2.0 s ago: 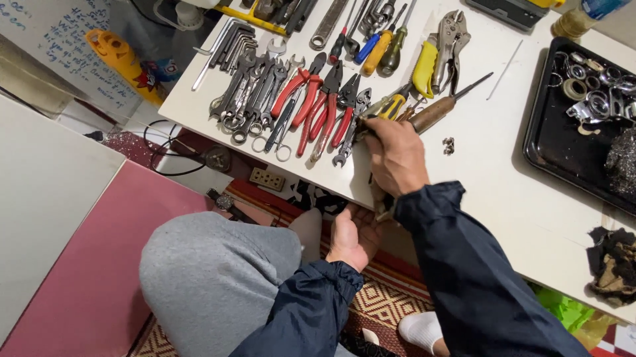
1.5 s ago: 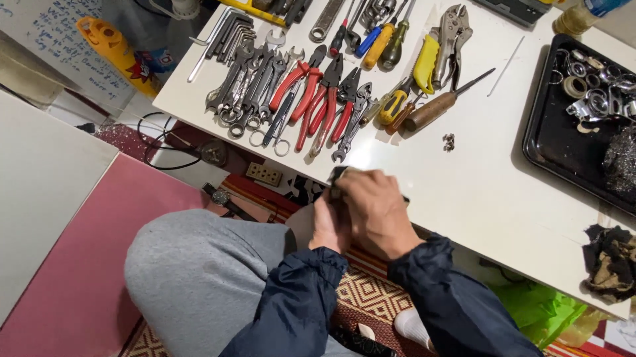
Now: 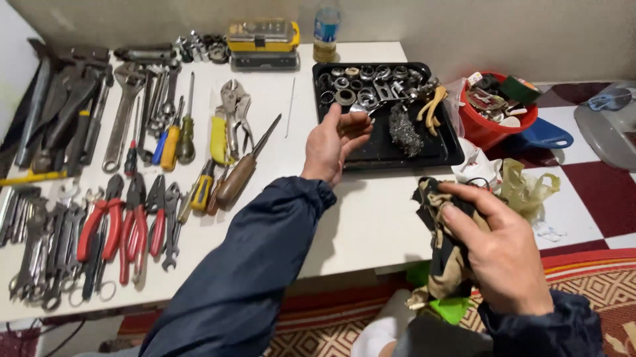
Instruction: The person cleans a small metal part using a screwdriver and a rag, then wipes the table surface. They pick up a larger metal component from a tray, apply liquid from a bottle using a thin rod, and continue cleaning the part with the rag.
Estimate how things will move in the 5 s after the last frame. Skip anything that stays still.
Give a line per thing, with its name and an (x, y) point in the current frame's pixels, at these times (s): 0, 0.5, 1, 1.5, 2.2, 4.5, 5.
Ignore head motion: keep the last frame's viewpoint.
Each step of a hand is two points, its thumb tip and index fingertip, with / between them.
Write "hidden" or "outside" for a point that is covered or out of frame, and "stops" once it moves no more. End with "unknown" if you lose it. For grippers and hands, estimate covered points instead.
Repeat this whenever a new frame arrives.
black and tan rag: (447, 243) (435, 194) (362, 156) (350, 163) (304, 161) (275, 232) (275, 233)
left hand: (332, 106)/(364, 116) (362, 87)/(375, 103) (357, 111)/(370, 127) (338, 169)/(331, 160) (291, 151)/(317, 159) (262, 236)/(277, 232) unknown
right hand: (447, 215)/(438, 192) (432, 165)/(437, 144) (373, 123)/(375, 102) (350, 151)/(360, 127) (315, 186)/(304, 154) unknown

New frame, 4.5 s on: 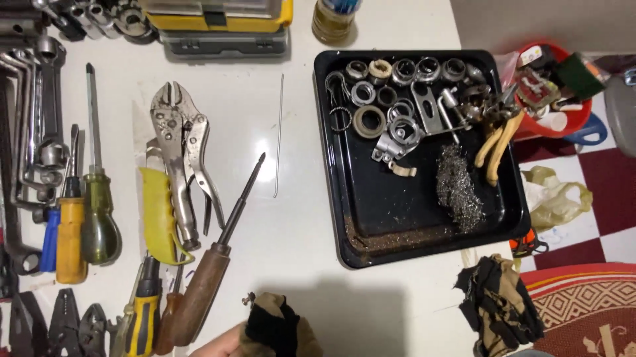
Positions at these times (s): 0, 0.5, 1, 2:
black and tan rag: (276, 327) (275, 329) (274, 330) outside

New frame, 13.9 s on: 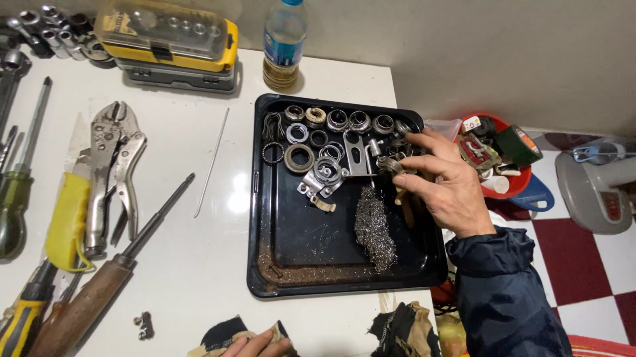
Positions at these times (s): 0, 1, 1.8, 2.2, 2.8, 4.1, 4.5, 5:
black and tan rag: (238, 338) outside outside stops
metal brake lever with tan handle: (397, 178) (361, 260) outside outside outside outside outside outside
left hand: (279, 355)/(287, 341) outside outside outside outside outside/(190, 327) outside/(179, 328) outside/(181, 330)
right hand: (399, 185)/(398, 171) (398, 244)/(403, 217) outside outside outside/(238, 348) (277, 353)/(271, 308) (329, 177)/(330, 153) (298, 45)/(342, 20)

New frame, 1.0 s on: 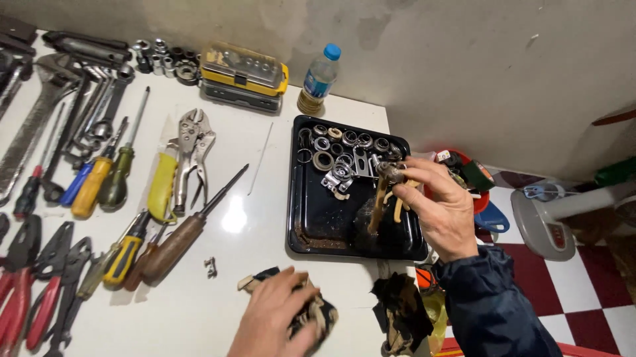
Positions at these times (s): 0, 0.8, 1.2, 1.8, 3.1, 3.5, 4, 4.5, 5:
metal brake lever with tan handle: (383, 188) (262, 297) (273, 309) (276, 302) (268, 286) (247, 278) (230, 268) (211, 252) (215, 246)
blue bottle cap: (332, 52) (332, 52) (332, 52) (332, 52) (332, 52) (332, 52) (332, 52) (344, 47) (334, 48)
left hand: (316, 327)/(321, 294) (293, 269)/(294, 253) (279, 262)/(286, 250) (278, 266)/(286, 247) (263, 243)/(277, 232) (258, 248)/(270, 231) (252, 251)/(264, 240) (238, 244)/(248, 235) (231, 243)/(242, 236)
right hand: (398, 194)/(401, 177) (306, 275)/(303, 254) (302, 290)/(298, 251) (305, 285)/(301, 250) (326, 253)/(318, 233) (357, 157)/(356, 146) (336, 81)/(362, 69) (325, 76)/(351, 51) (315, 70)/(328, 51)

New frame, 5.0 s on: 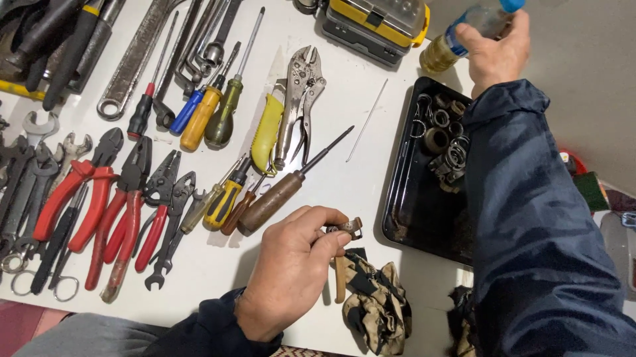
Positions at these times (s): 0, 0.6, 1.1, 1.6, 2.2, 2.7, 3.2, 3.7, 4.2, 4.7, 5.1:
metal brake lever with tan handle: (341, 256) (330, 286) (324, 312) outside stops
plastic bottle of yellowish liquid: (465, 38) (465, 145) (372, 206) (376, 215) (381, 218) (380, 220) (379, 207) (358, 192) (354, 183) (348, 175) (338, 169)
blue bottle cap: (512, 4) (572, 114) (417, 210) (420, 252) (418, 285) (415, 279) (480, 240) (377, 228) stops
thin metal rod: (367, 120) (367, 120) (367, 120) (367, 120) (367, 120) (367, 120) (367, 120) (367, 120) (367, 120) (401, 124) (380, 156)
wooden-handled screwdriver: (288, 185) (288, 185) (288, 185) (288, 185) (288, 185) (288, 185) (288, 185) (303, 184) (324, 154) (316, 143) (308, 142)
silver locking pliers: (300, 97) (300, 97) (300, 97) (300, 97) (300, 97) (300, 97) (300, 97) (300, 97) (300, 97) (320, 107) (315, 99)
left hand: (337, 240)/(347, 231) (321, 256)/(324, 249) (344, 259)/(315, 216) (390, 246)/(364, 179) (365, 230)/(374, 180) (378, 236)/(372, 187) (382, 229)/(365, 178) (371, 220)/(343, 165) (367, 212)/(342, 156) (362, 207)/(334, 145) (315, 215)/(289, 150)
right hand: (463, 29)/(496, 6) (453, 164)/(495, 106) (356, 225)/(402, 170) (389, 215)/(411, 191) (414, 230)/(402, 217) (405, 234)/(422, 226) (452, 208)/(459, 153) (368, 224)/(373, 207) (378, 152)/(373, 140) (367, 161)/(379, 162) (374, 168)/(370, 167)

